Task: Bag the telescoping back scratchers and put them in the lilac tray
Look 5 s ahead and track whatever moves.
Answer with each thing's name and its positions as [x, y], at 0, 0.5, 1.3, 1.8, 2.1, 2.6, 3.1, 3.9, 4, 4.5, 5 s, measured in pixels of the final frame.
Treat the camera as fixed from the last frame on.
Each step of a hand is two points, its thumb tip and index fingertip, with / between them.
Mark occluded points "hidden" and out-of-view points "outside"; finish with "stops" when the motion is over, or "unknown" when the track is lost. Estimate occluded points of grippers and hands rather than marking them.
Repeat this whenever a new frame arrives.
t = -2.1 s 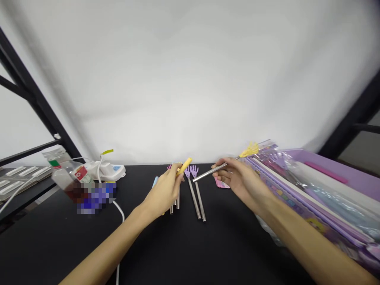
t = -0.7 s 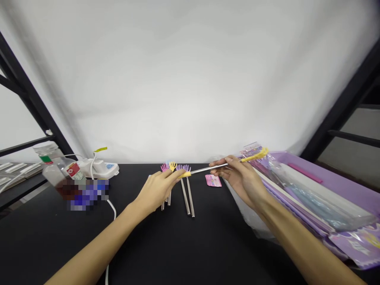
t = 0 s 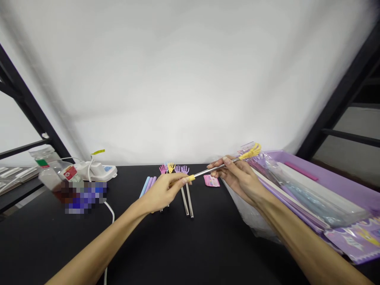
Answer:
telescoping back scratcher with yellow claw: [223, 165] [209, 169] [212, 171] [237, 160] [234, 162] [224, 170] [226, 169] [226, 174] [227, 174] [225, 175] [206, 168]
yellow handle grip: [182, 182] [178, 178] [188, 186] [217, 188] [221, 188] [218, 192] [223, 196] [218, 194] [219, 194] [218, 195] [188, 180]
left hand: [189, 179]/[191, 186] [182, 180]/[185, 174] [196, 177]/[197, 197] [183, 172]/[190, 176] [186, 176]/[193, 179] [186, 174]/[193, 176] [186, 175]/[192, 177] [187, 180]/[192, 180] [187, 180]/[192, 180] [191, 181]/[196, 181] [194, 180]/[198, 173]
right hand: [224, 158]/[216, 165] [223, 157]/[227, 162] [218, 160]/[219, 166] [242, 119]/[258, 149] [225, 127]/[245, 154] [210, 145]/[230, 162] [226, 136]/[223, 150] [212, 141]/[240, 156] [212, 141]/[239, 158] [210, 149]/[235, 164] [210, 153]/[215, 154]

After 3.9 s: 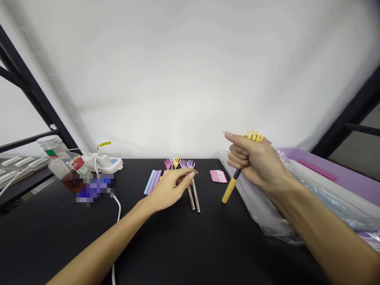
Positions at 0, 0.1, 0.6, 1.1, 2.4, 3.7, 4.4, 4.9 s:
telescoping back scratcher with yellow claw: [239, 169] [239, 170] [237, 171] [216, 163] [201, 160] [203, 162] [208, 157] [198, 168]
yellow handle grip: [229, 191] [229, 190] [229, 191] [195, 175] [138, 174] [142, 176] [149, 169] [176, 174]
left hand: [194, 175]/[199, 175] [194, 175]/[199, 174] [198, 176]/[204, 176] [202, 175]/[206, 167] [178, 167]/[177, 167] [186, 166]/[185, 166] [180, 164]/[178, 161] [191, 173]/[193, 171]
right hand: [224, 134]/[255, 151] [224, 134]/[254, 153] [222, 143]/[248, 159] [221, 147]/[226, 148] [239, 142]/[239, 150] [246, 139]/[236, 152] [242, 141]/[244, 147] [215, 160]/[216, 169]

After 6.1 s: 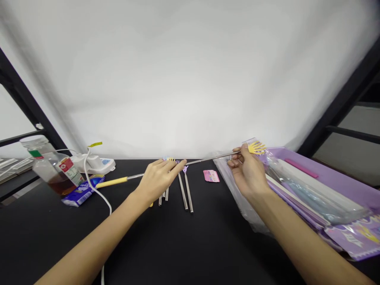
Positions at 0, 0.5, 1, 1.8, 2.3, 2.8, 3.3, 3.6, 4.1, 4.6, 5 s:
telescoping back scratcher with yellow claw: [191, 163] [191, 157] [194, 156] [194, 153] [186, 160] [197, 164] [190, 164] [200, 170] [201, 168] [202, 170] [198, 166]
yellow handle grip: [112, 183] [116, 170] [112, 170] [114, 164] [131, 177] [178, 171] [172, 175] [182, 181] [185, 180] [185, 181] [182, 187]
left hand: [175, 167]/[184, 162] [170, 161]/[168, 163] [164, 162]/[167, 159] [165, 159]/[167, 153] [179, 165]/[174, 162] [188, 168]/[181, 173] [182, 171]/[186, 168] [195, 176]/[197, 170] [197, 176]/[198, 171] [197, 178]/[198, 174] [198, 170]/[199, 174]
right hand: [243, 137]/[240, 150] [262, 133]/[251, 143] [264, 136]/[259, 142] [284, 126]/[270, 141] [218, 144]/[215, 151] [212, 150]/[207, 156] [212, 155]/[211, 150] [242, 166]/[238, 162] [237, 185]/[235, 181] [239, 185]/[234, 183] [230, 167]/[224, 164]

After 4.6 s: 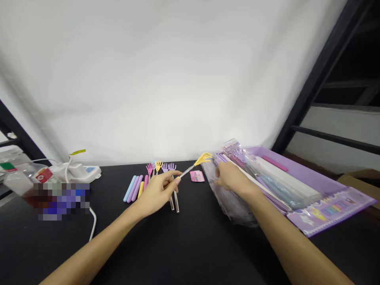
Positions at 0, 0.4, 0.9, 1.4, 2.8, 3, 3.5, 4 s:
telescoping back scratcher with yellow claw: [186, 172] [181, 168] [174, 164] [174, 156] [201, 171] [200, 170] [203, 160] [198, 169]
yellow handle grip: [170, 184] [167, 190] [170, 187] [185, 175] [219, 169] [218, 166] [220, 159] [216, 166]
clear plastic sleeve bag: [221, 188] [218, 183] [195, 192] [168, 180] [147, 168] stops
left hand: [181, 180]/[183, 176] [181, 172]/[183, 176] [176, 168]/[180, 168] [166, 168]/[156, 150] [154, 162]/[146, 152] [155, 163]/[147, 154] [152, 161]/[142, 154] [150, 160]/[140, 157]
right hand: [221, 183]/[218, 181] [212, 167]/[207, 165] [176, 188]/[171, 190] [179, 172]/[177, 176] [209, 170]/[209, 171] [210, 169]/[208, 169] [215, 162]/[211, 158] [208, 167]/[207, 168]

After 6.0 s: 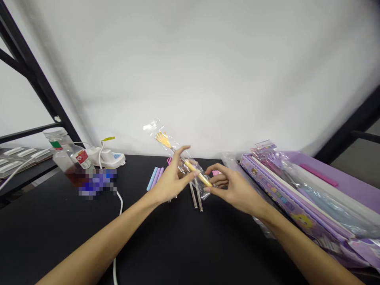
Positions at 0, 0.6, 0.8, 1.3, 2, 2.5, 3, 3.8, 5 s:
telescoping back scratcher with yellow claw: [182, 159] [200, 167] [210, 162] [229, 164] [235, 165] [241, 164] [243, 155] [236, 163] [235, 156]
yellow handle grip: [199, 175] [211, 187] [215, 185] [225, 188] [225, 187] [233, 182] [234, 173] [228, 182] [221, 176]
clear plastic sleeve bag: [180, 158] [198, 164] [209, 159] [231, 159] [238, 159] [247, 153] [249, 146] [240, 155] [241, 149]
left hand: [198, 171]/[189, 148] [197, 148]/[190, 142] [212, 143]/[208, 136] [188, 150]/[192, 150] [191, 156]/[194, 155] [193, 158]/[196, 157] [194, 162]/[197, 160] [198, 163]/[200, 158] [209, 172]/[213, 166]
right hand: [205, 189]/[207, 177] [207, 169]/[204, 159] [206, 154]/[201, 150] [232, 140]/[229, 136] [242, 146]/[232, 133] [237, 124]/[250, 145] [227, 113]/[253, 133] [229, 126]/[246, 149] [238, 116]/[252, 137]

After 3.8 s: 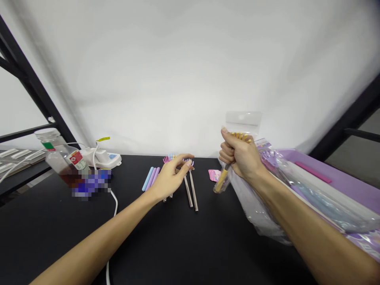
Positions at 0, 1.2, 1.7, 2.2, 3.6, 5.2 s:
telescoping back scratcher with yellow claw: [229, 162] [228, 155] [200, 161] [185, 162] [182, 156] [204, 206]
yellow handle grip: [221, 181] [214, 175] [202, 184] [199, 178] [194, 172] [218, 237]
clear plastic sleeve bag: [233, 154] [234, 148] [197, 159] [183, 162] [180, 155] [206, 214]
left hand: [192, 162]/[195, 158] [203, 172]/[208, 165] [207, 181]/[205, 177] [201, 172]/[196, 162] [205, 189]/[198, 165] [189, 167]/[178, 142]
right hand: [221, 125]/[239, 148] [230, 115]/[245, 136] [215, 135]/[214, 135] [207, 197]/[212, 180] [204, 186]/[206, 178] [202, 212]/[207, 206]

